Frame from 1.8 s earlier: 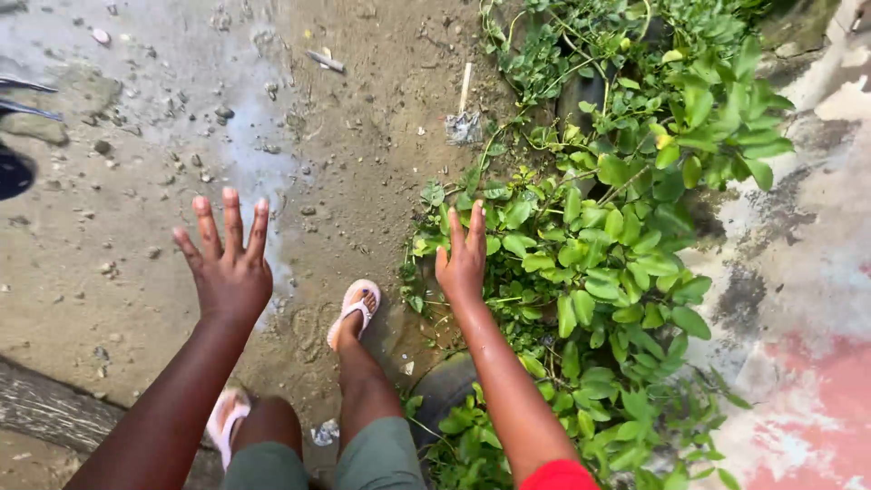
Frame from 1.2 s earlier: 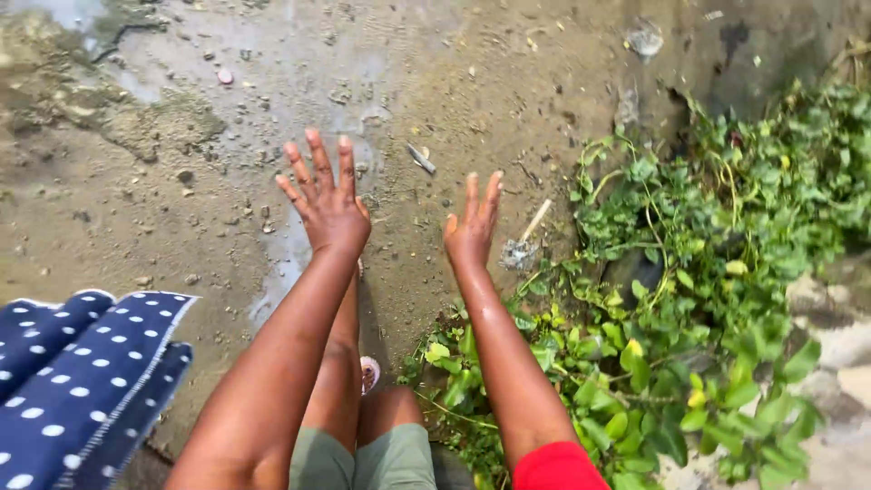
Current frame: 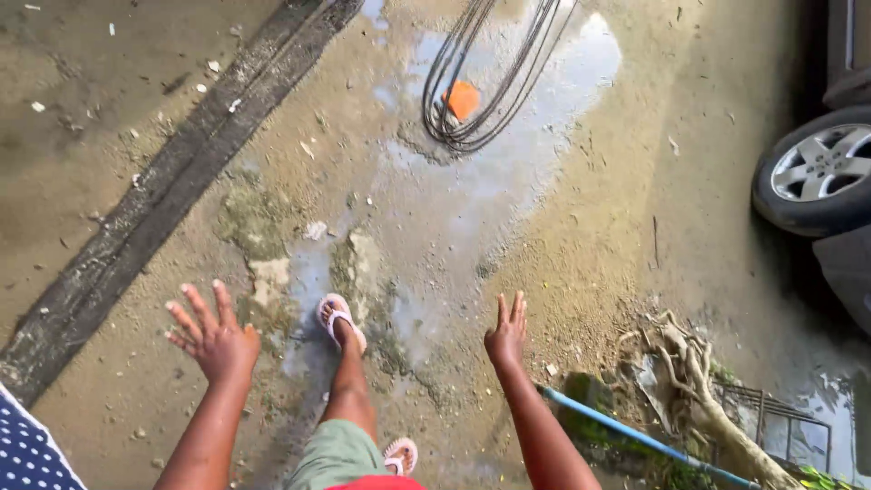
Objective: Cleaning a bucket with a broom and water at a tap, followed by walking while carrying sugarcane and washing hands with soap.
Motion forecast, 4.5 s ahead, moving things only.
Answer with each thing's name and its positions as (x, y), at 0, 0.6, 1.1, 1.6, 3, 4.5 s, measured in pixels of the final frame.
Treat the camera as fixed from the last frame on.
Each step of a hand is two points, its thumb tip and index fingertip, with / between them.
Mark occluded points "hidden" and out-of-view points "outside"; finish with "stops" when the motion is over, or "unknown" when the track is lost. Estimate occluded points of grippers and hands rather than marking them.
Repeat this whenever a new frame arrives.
left hand: (252, 330)/(219, 284) (181, 128)/(136, 66) (134, 24)/outside outside outside outside
right hand: (494, 332)/(505, 296) (408, 124)/(406, 79) outside outside outside outside

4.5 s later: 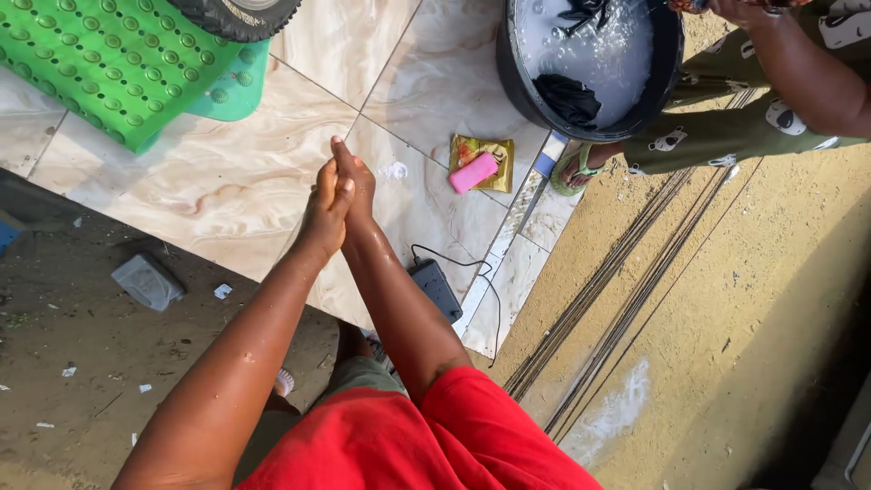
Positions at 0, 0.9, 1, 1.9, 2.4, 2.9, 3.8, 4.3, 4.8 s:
left hand: (346, 182)/(349, 160) (260, 166)/(323, 154) (267, 163)/(327, 153) (192, 193)/(188, 163) outside outside outside unknown
right hand: (330, 154)/(325, 169) (337, 203)/(338, 187) (295, 209)/(306, 171) (169, 158)/(183, 174) outside outside outside outside outside

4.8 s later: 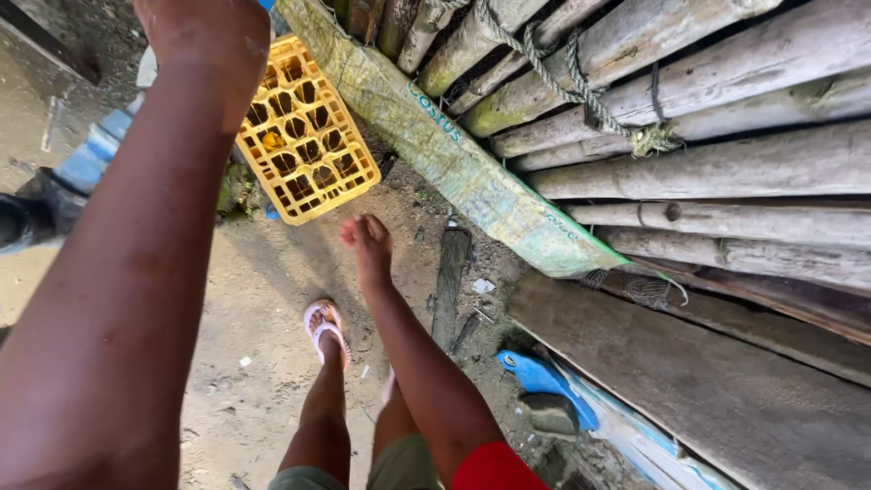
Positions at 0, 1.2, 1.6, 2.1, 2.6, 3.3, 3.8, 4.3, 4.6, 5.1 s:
right hand: (359, 214)/(349, 221) (279, 125)/(274, 96) (254, 121)/(259, 123) (270, 133)/(270, 101) (243, 73)/(234, 55) (269, 44)/(249, 21) (266, 65)/(243, 32) (298, 105)/(276, 92) (306, 51)/(300, 47) (269, 109)/(254, 90)

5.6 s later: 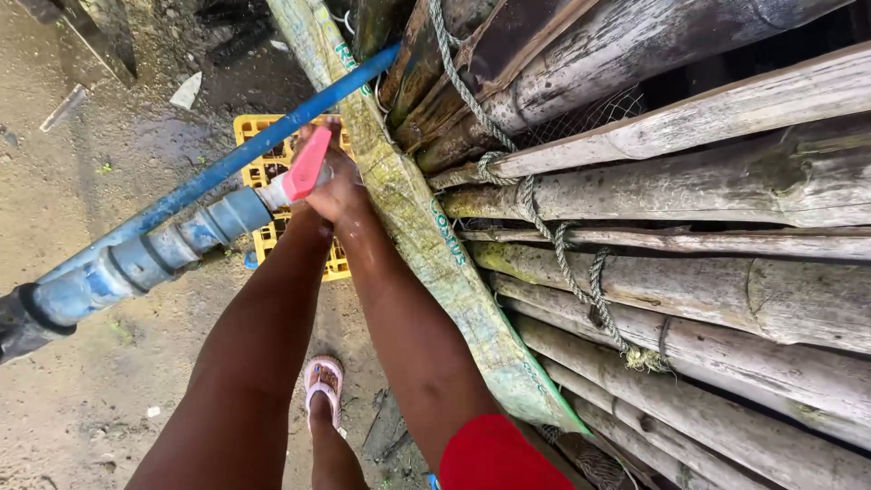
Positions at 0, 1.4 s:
left hand: (307, 142)/(315, 124) (335, 169)/(354, 161)
right hand: (319, 131)/(311, 128) (411, 116)/(393, 115)

